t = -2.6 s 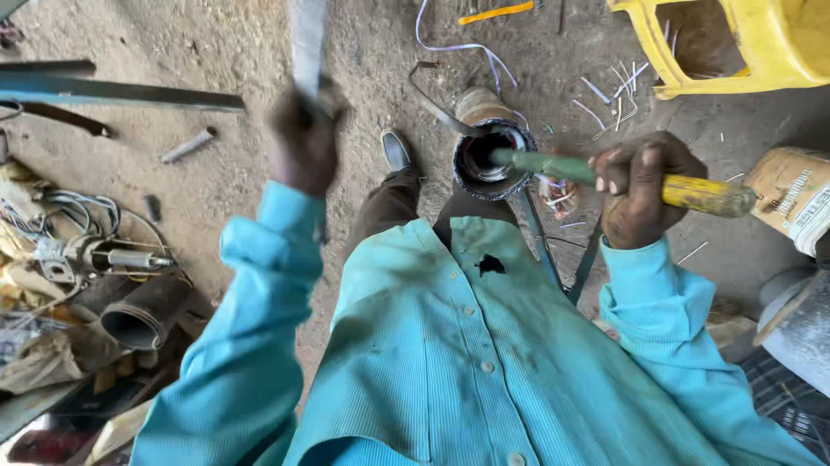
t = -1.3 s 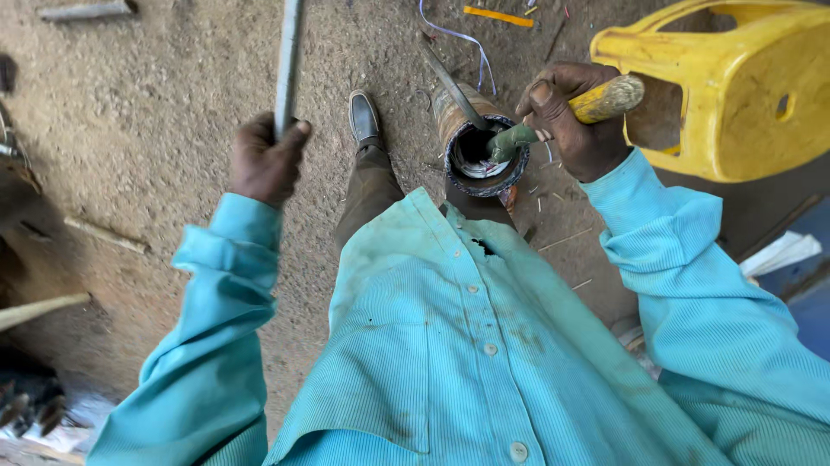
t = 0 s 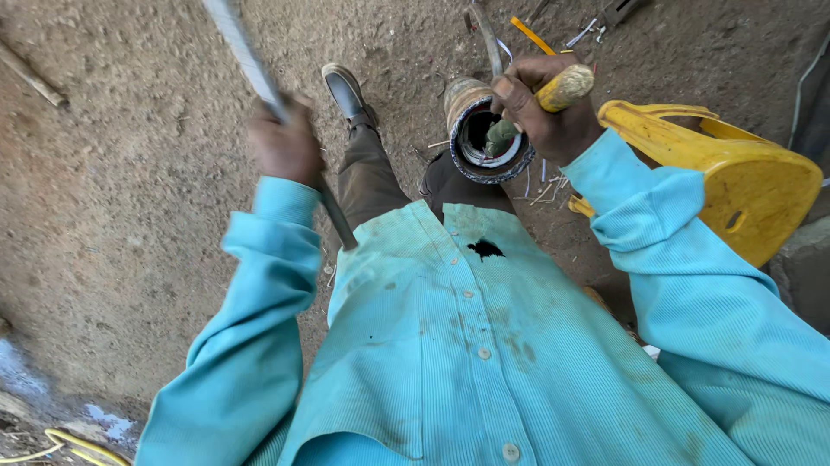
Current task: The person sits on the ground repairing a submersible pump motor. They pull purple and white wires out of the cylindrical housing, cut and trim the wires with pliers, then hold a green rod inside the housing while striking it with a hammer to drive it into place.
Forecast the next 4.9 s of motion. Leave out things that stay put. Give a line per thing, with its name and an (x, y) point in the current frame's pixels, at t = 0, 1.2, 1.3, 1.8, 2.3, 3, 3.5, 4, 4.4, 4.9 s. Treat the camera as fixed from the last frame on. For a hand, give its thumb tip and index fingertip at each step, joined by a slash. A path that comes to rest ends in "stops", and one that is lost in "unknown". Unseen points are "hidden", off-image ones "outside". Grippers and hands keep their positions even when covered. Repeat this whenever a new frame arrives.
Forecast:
steel bar: (275, 104) (301, 139) (434, 185) (312, 74) outside (404, 152) (407, 123) (355, 29) outside (405, 109)
green and yellow rod: (525, 110) (496, 115) (499, 123) (553, 204) (509, 232) (434, 242) (412, 223) (473, 240) (541, 209) (559, 183)
left hand: (314, 112)/(310, 115) (340, 162)/(333, 158) (407, 205)/(402, 192) (339, 86)/(321, 69) (358, 56)/(355, 49) (350, 126)/(357, 125) (372, 95)/(393, 77) (355, 119)/(367, 117) outside (357, 169)/(359, 144)
right hand: (497, 86)/(505, 111) (450, 109)/(482, 117) (457, 114)/(491, 123) (578, 208)/(563, 213) (536, 255)/(517, 244) (447, 266)/(431, 256) (426, 242)/(415, 230) (479, 252)/(461, 249) (549, 203)/(528, 214) (581, 165)/(561, 181)

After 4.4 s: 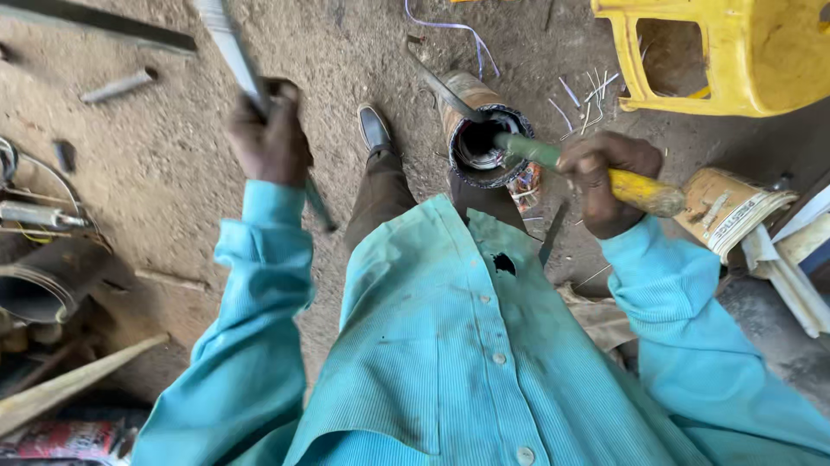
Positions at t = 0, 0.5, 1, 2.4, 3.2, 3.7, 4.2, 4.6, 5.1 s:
steel bar: (257, 93) (416, 144) (332, 163) (423, 284) (319, 76) (432, 122) (443, 190) (336, 61) (444, 164)
green and yellow rod: (577, 166) (580, 131) (541, 131) (548, 176) (551, 232) (549, 241) (523, 246) (565, 202) (580, 217)
left hand: (295, 100)/(287, 93) (411, 215)/(400, 195) (359, 172)/(362, 179) (386, 285)/(376, 269) (323, 147)/(321, 157) (386, 178)/(379, 165) (400, 212)/(400, 204) (339, 131)/(336, 120) (392, 218)/(392, 201)
right hand: (580, 160)/(570, 174) (589, 107)/(582, 127) (515, 108)/(525, 131) (591, 153)/(573, 167) (569, 240)/(556, 241) (602, 252)/(575, 255) (548, 250)/(532, 253) (604, 194)/(578, 210) (633, 216)/(607, 230)

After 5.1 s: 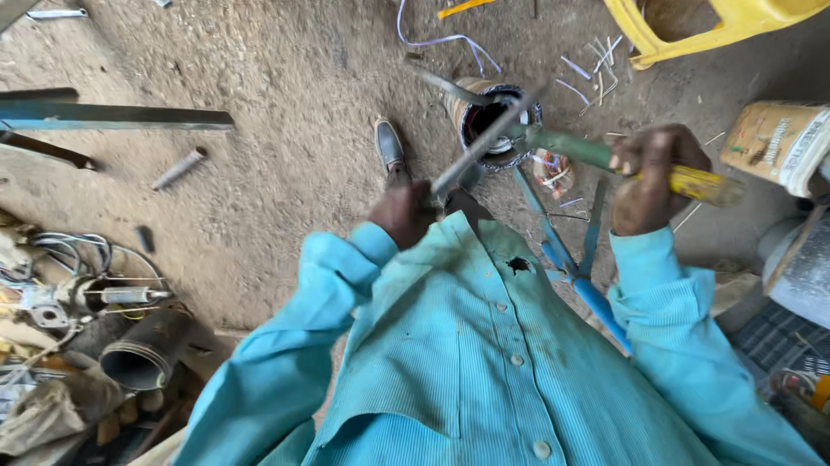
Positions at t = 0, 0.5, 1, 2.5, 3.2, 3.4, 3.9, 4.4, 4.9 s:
steel bar: (469, 155) (428, 106) (366, 34) (430, 34) (526, 52) (538, 49) (581, 71) (476, 71) (600, 153)
green and yellow rod: (610, 158) (543, 209) (585, 174) (471, 304) (441, 254) (435, 224) (454, 149) (466, 122) (455, 164)
left hand: (432, 216)/(429, 201) (418, 140)/(411, 118) (386, 71)/(381, 63) (363, 39)/(334, 18) outside outside outside outside/(521, 3) (614, 75)/(631, 62)
right hand: (662, 139)/(642, 163) (580, 221)/(562, 232) (628, 171)/(605, 189) (503, 384)/(476, 362) (416, 333)/(413, 295) (402, 295)/(399, 255) (407, 183)/(413, 162) (457, 141)/(447, 106) (427, 192)/(432, 160)

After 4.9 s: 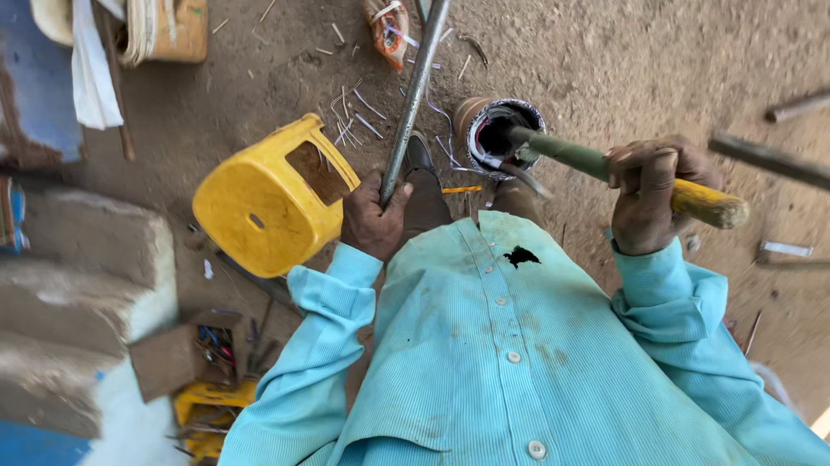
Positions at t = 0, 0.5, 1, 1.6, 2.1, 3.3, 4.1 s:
steel bar: (411, 110) (373, 1) (467, 30) (473, 68) (451, 138) (474, 204) (462, 171)
green and yellow rod: (607, 167) (562, 218) (564, 230) (588, 215) (595, 193) (579, 105) (520, 86)
left hand: (410, 189)/(396, 194) (408, 57)/(401, 66) (428, 72)/(417, 62) (404, 126)/(393, 114) (396, 178)/(396, 166) (461, 268)/(446, 266) (444, 199)/(428, 202)
right hand: (669, 160)/(627, 172) (604, 234)/(569, 235) (617, 254)/(584, 246) (630, 218)/(604, 217) (636, 178)/(609, 195) (587, 59)/(583, 89) (517, 33)/(517, 47)

